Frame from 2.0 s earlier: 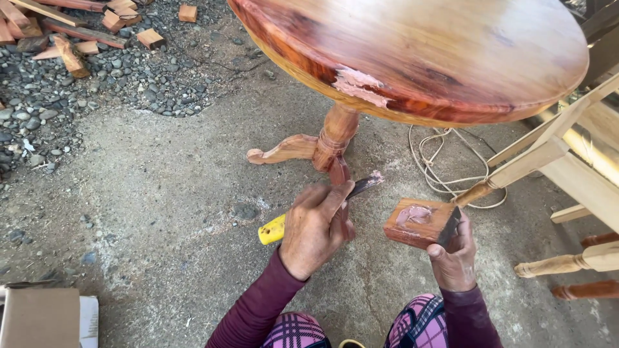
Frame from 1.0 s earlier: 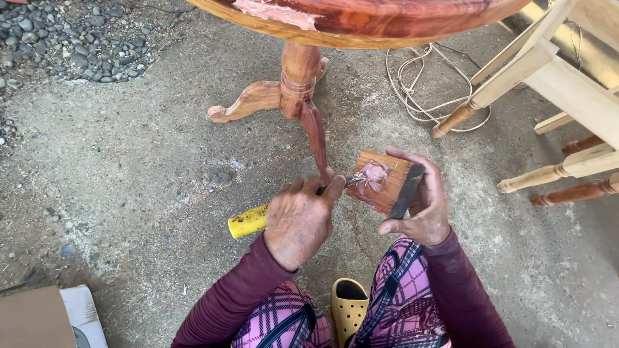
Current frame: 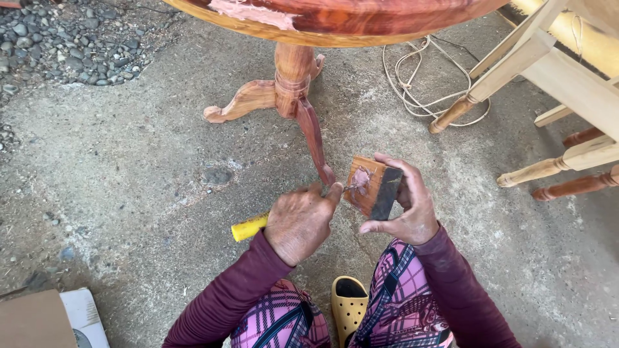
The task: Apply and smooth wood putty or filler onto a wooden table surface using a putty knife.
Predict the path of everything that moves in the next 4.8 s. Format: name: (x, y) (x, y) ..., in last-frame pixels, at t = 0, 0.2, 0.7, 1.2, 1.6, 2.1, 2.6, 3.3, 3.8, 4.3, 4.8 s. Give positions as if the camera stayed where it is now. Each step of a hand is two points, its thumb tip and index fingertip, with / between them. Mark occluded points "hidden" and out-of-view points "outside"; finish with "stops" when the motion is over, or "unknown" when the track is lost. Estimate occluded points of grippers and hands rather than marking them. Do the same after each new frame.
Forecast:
yellow-handled putty knife: (292, 210) (289, 214) (265, 167) (257, 153) (263, 124) (215, 125) (173, 105) (185, 98) (162, 95) (158, 111) (181, 109)
left hand: (316, 216)/(335, 185) (320, 219)/(336, 198) (271, 166)/(275, 137) (278, 150)/(261, 118) (279, 110)/(256, 83) (240, 107)/(233, 84) (222, 93)/(231, 63) (239, 93)/(252, 52) (217, 87)/(236, 49) (209, 88)/(223, 67) (245, 106)/(253, 68)
right hand: (364, 233)/(388, 159) (366, 231)/(389, 156) (373, 225)/(398, 154) (372, 226)/(396, 157) (370, 228)/(393, 159) (371, 228)/(395, 161) (367, 228)/(390, 162) stops

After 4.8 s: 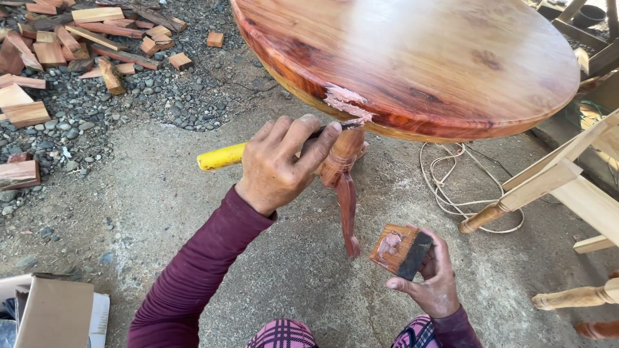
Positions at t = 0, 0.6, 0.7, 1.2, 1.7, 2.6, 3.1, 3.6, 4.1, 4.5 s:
yellow-handled putty knife: (280, 142) (276, 149) (281, 150) (267, 148) (294, 157) (271, 139) (253, 135) (257, 140) (260, 136) (254, 138)
left hand: (321, 149)/(336, 126) (312, 143)/(327, 128) (317, 150)/(332, 131) (295, 138)/(313, 121) (329, 156)/(339, 136) (296, 134)/(309, 119) (278, 122)/(283, 107) (291, 130)/(300, 111) (298, 126)/(305, 108) (289, 126)/(296, 108)

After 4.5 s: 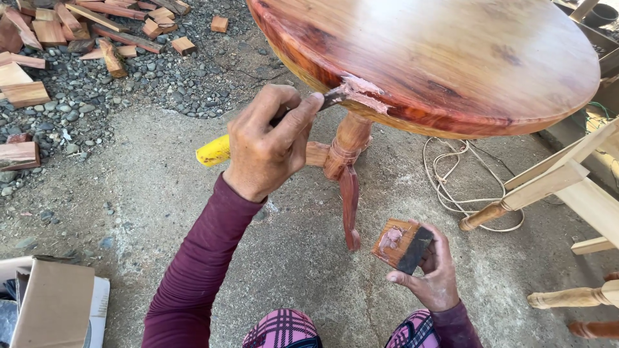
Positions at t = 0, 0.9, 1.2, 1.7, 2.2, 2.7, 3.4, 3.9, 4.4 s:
yellow-handled putty knife: (273, 126) (294, 147) (301, 149) (279, 235) (281, 286) (270, 296) (244, 298) (245, 288) (255, 293)
wooden block with pink putty: (401, 246) (402, 246) (403, 247) (399, 246) (385, 250) (322, 283) (296, 304) (308, 306) (308, 306)
left hand: (308, 115)/(319, 97) (323, 142)/(336, 125) (337, 152)/(347, 127) (281, 208)/(287, 211) (279, 268)/(286, 268) (273, 284)/(275, 280) (249, 292)/(251, 282) (255, 288)/(258, 281) (260, 288)/(262, 281)
right hand: (388, 276)/(421, 223) (387, 276)/(420, 222) (386, 276)/(419, 223) (385, 271)/(415, 219) (368, 266)/(396, 225) (310, 272)/(331, 264) (298, 297)/(307, 273) (345, 253)/(361, 250) (436, 112)/(475, 72)

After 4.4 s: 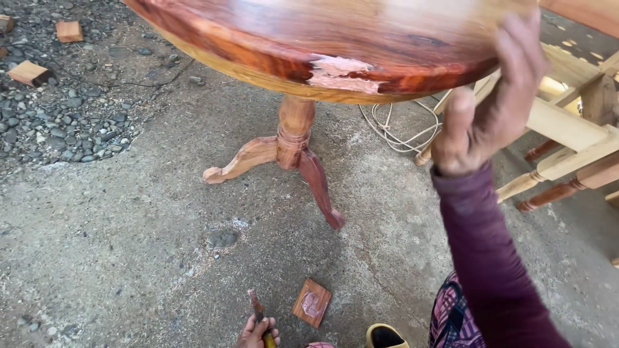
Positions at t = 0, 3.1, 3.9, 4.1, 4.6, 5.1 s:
yellow-handled putty knife: (263, 325) (249, 280) (305, 133) (305, 119) (300, 87) (303, 81)
left hand: (266, 317)/(264, 309) (257, 281)/(251, 272) (295, 109)/(285, 89) (295, 91)/(285, 72) (291, 52)/(279, 33) (297, 45)/(284, 28)

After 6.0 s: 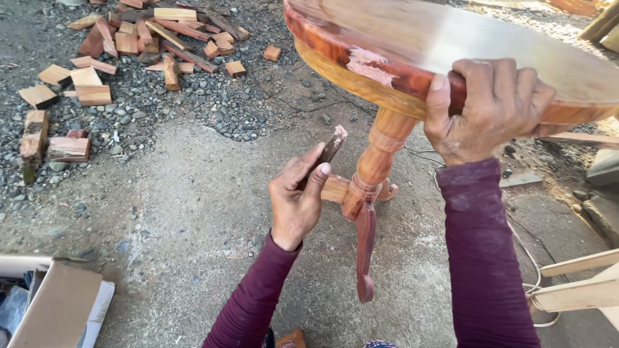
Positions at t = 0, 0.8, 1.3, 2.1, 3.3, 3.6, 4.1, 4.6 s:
yellow-handled putty knife: (308, 177) (274, 146) (250, 120) (283, 152) (285, 148) (289, 153) (279, 182) (283, 203)
left hand: (327, 166)/(323, 145) (296, 142)/(288, 117) (271, 121)/(262, 98) (307, 171)/(322, 149) (313, 162)/(320, 141) (317, 164)/(324, 146) (292, 183)/(294, 171) (267, 174)/(283, 176)
right hand: (444, 80)/(457, 76) (447, 142)/(470, 134) (439, 156)/(458, 145) (405, 171)/(445, 147) (404, 165)/(444, 145) (405, 165)/(445, 146) (420, 154)/(449, 143) (404, 158)/(446, 142)

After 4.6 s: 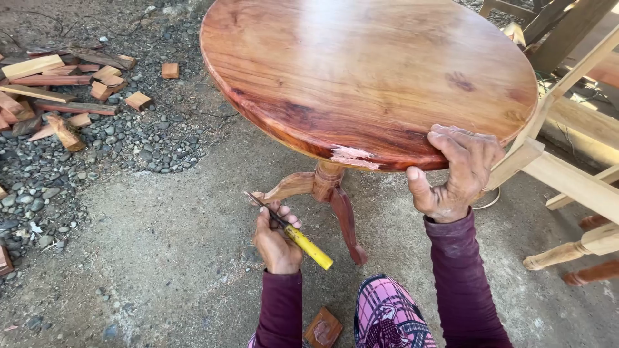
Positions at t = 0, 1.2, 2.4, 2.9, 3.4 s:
left hand: (261, 211)/(277, 205) (265, 204)/(280, 201) (268, 204)/(281, 197) (277, 202)/(284, 194) (284, 203)/(288, 196)
right hand: (410, 166)/(436, 137) (325, 255)/(336, 207) (385, 213)/(465, 180) (380, 225)/(410, 193) (389, 226)/(408, 200)

